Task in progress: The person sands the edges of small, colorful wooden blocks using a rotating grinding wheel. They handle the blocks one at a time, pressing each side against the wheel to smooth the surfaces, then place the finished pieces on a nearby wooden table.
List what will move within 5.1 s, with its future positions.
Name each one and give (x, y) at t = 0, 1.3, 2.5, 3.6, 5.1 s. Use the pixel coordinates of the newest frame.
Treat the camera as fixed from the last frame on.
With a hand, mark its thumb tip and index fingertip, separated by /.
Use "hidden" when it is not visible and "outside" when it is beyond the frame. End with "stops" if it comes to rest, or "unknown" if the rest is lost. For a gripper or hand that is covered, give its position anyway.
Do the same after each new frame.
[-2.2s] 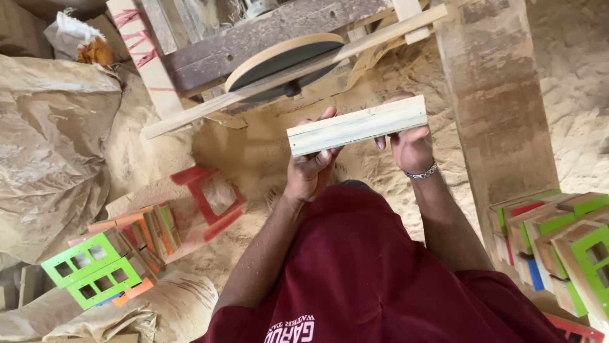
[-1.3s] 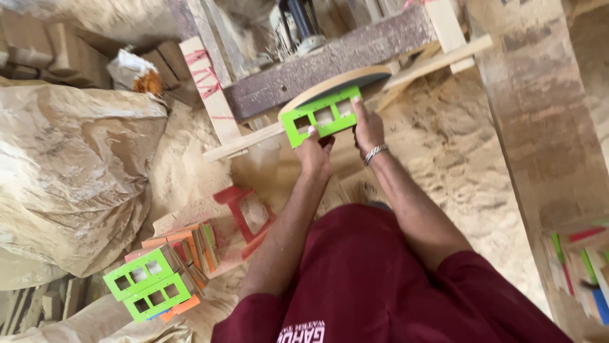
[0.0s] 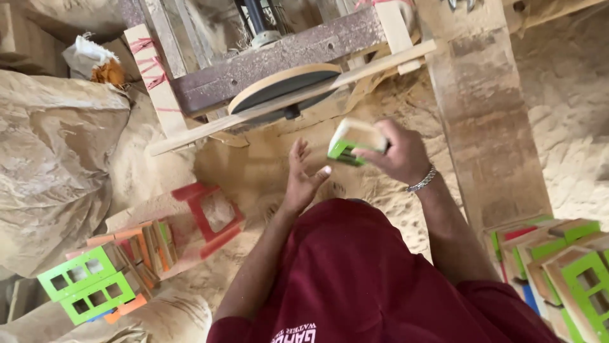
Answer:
green wooden block with three square holes: (356, 142) (289, 123) (335, 112) (321, 169) (301, 113)
left hand: (327, 168)/(301, 142) (278, 121)/(285, 130) (326, 107)/(329, 118) (309, 177)/(303, 162) (290, 111)/(290, 117)
right hand: (356, 153)/(374, 130) (296, 104)/(295, 126) (342, 92)/(337, 106) (328, 159)/(325, 162) (308, 95)/(305, 115)

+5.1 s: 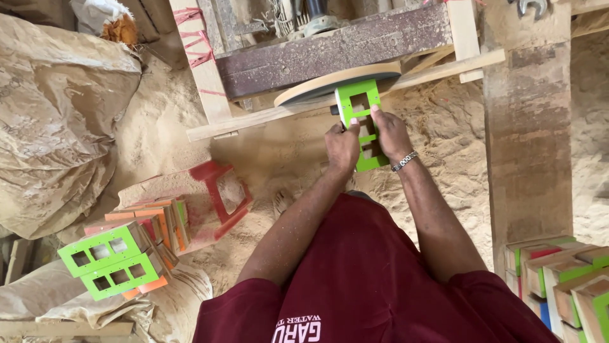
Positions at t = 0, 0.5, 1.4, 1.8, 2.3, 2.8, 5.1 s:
green wooden block with three square holes: (364, 125) (401, 117) (433, 210) (381, 183) (343, 129) (333, 99) hidden
left hand: (355, 122)/(349, 126) (392, 115)/(379, 118) (426, 233)/(409, 209) (364, 190)/(369, 185) (322, 137)/(327, 130) (315, 105)/(320, 107) (337, 187)/(337, 203)
right hand: (377, 108)/(367, 126) (416, 101)/(403, 118) (444, 229)/(456, 199) (391, 208)/(421, 185) (382, 121)/(363, 121) (367, 95)/(360, 101) outside

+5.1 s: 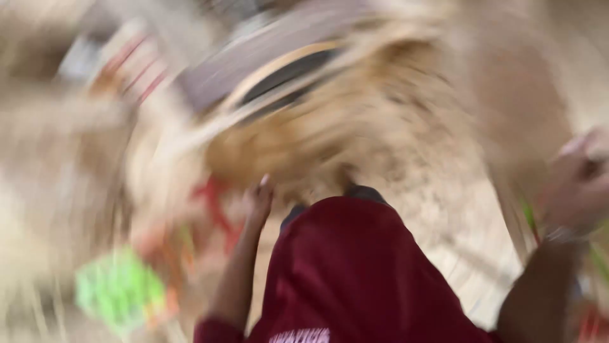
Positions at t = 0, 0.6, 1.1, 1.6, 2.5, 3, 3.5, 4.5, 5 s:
green wooden block with three square holes: (124, 297) (86, 243) (127, 196) (268, 151) (254, 63) (317, 59) (344, 55) (303, 145) (290, 130)
left hand: (267, 177)/(269, 194) (141, 234)/(115, 236) (194, 200)/(172, 202) (249, 162)/(250, 155) (246, 86)/(246, 85) (306, 75)/(305, 80) (336, 72)/(327, 86) (282, 170)/(250, 125) (284, 128)/(293, 123)
right hand: (575, 138)/(574, 138) (262, 170)/(262, 153) (222, 208)/(210, 179) (301, 163)/(298, 151) (296, 59)/(293, 82) (360, 45)/(353, 61) (385, 37)/(372, 61) (339, 160)/(344, 125) (298, 117)/(295, 119)

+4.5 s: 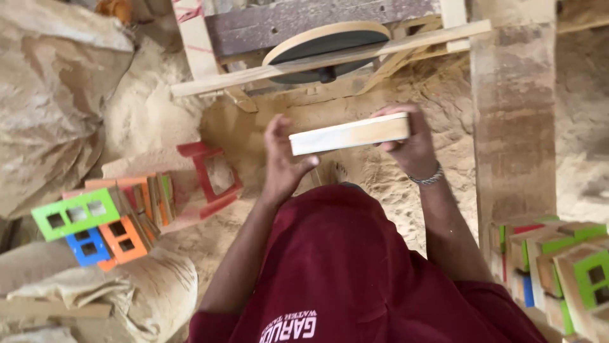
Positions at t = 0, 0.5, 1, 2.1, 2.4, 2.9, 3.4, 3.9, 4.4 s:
green wooden block with three square holes: (349, 134) (322, 121) (304, 89) (351, 79) (366, 76) (339, 136) (278, 80) (280, 75) (356, 61)
left hand: (320, 159)/(287, 114) (310, 119)/(316, 114) (291, 82)/(300, 93) (338, 68)/(332, 79) (354, 68)/(355, 80) (323, 138)/(321, 124) (266, 94)/(262, 89) (271, 86)/(264, 79) (349, 73)/(339, 70)
right hand: (384, 149)/(385, 115) (327, 107)/(319, 110) (312, 71)/(317, 100) (365, 63)/(357, 82) (380, 55)/(365, 73) (347, 122)/(353, 109) (315, 70)/(306, 90) (318, 62)/(309, 84) (399, 45)/(387, 71)

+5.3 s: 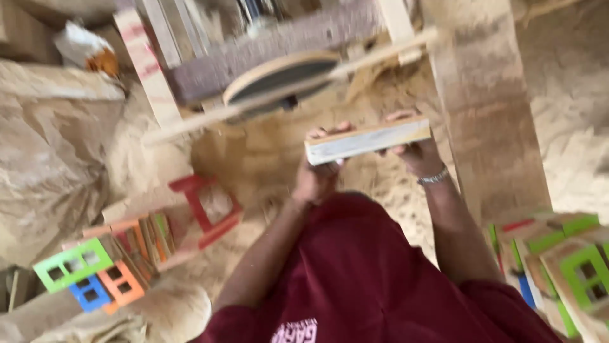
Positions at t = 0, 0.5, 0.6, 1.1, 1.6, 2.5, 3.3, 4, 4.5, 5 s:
green wooden block with three square holes: (367, 141) (317, 174) (300, 180) (271, 141) (281, 133) (341, 122) (275, 148) (266, 106) (298, 86) (348, 76)
left hand: (342, 165)/(328, 141) (302, 203)/(294, 176) (287, 189)/(284, 168) (258, 141)/(268, 141) (272, 137)/(275, 143) (330, 118)/(332, 123) (258, 163)/(264, 161) (254, 112)/(260, 117) (289, 93)/(298, 99) (340, 74)/(344, 77)
right hand: (399, 152)/(394, 125) (314, 192)/(329, 159) (302, 183)/(319, 147) (277, 127)/(276, 146) (286, 121)/(283, 141) (349, 107)/(342, 118) (299, 156)/(319, 137) (293, 99)/(291, 103) (328, 76)/(324, 82) (382, 60)/(373, 65)

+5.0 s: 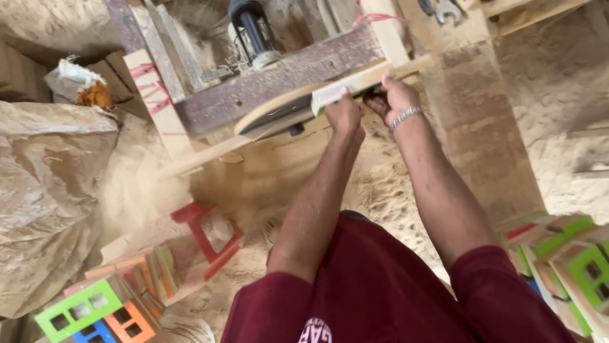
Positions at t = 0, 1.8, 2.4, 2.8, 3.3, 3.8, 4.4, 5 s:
green wooden block with three square holes: (79, 311) (79, 311) (109, 338) (196, 296) (335, 256) (286, 183) (286, 161) (334, 145)
left hand: (345, 86)/(349, 89) (290, 247)/(294, 257) (154, 328)/(135, 336) (245, 303)/(226, 310) (319, 280)/(311, 264) (277, 197)/(278, 196) (279, 174)/(275, 170) (329, 155)/(325, 159)
right hand: (387, 70)/(378, 75) (578, 206)/(577, 207) (315, 265)/(312, 244) (291, 309)/(278, 277) (369, 270)/(362, 246) (326, 176)/(317, 189) (326, 147)/(317, 170) (376, 127)/(365, 151)

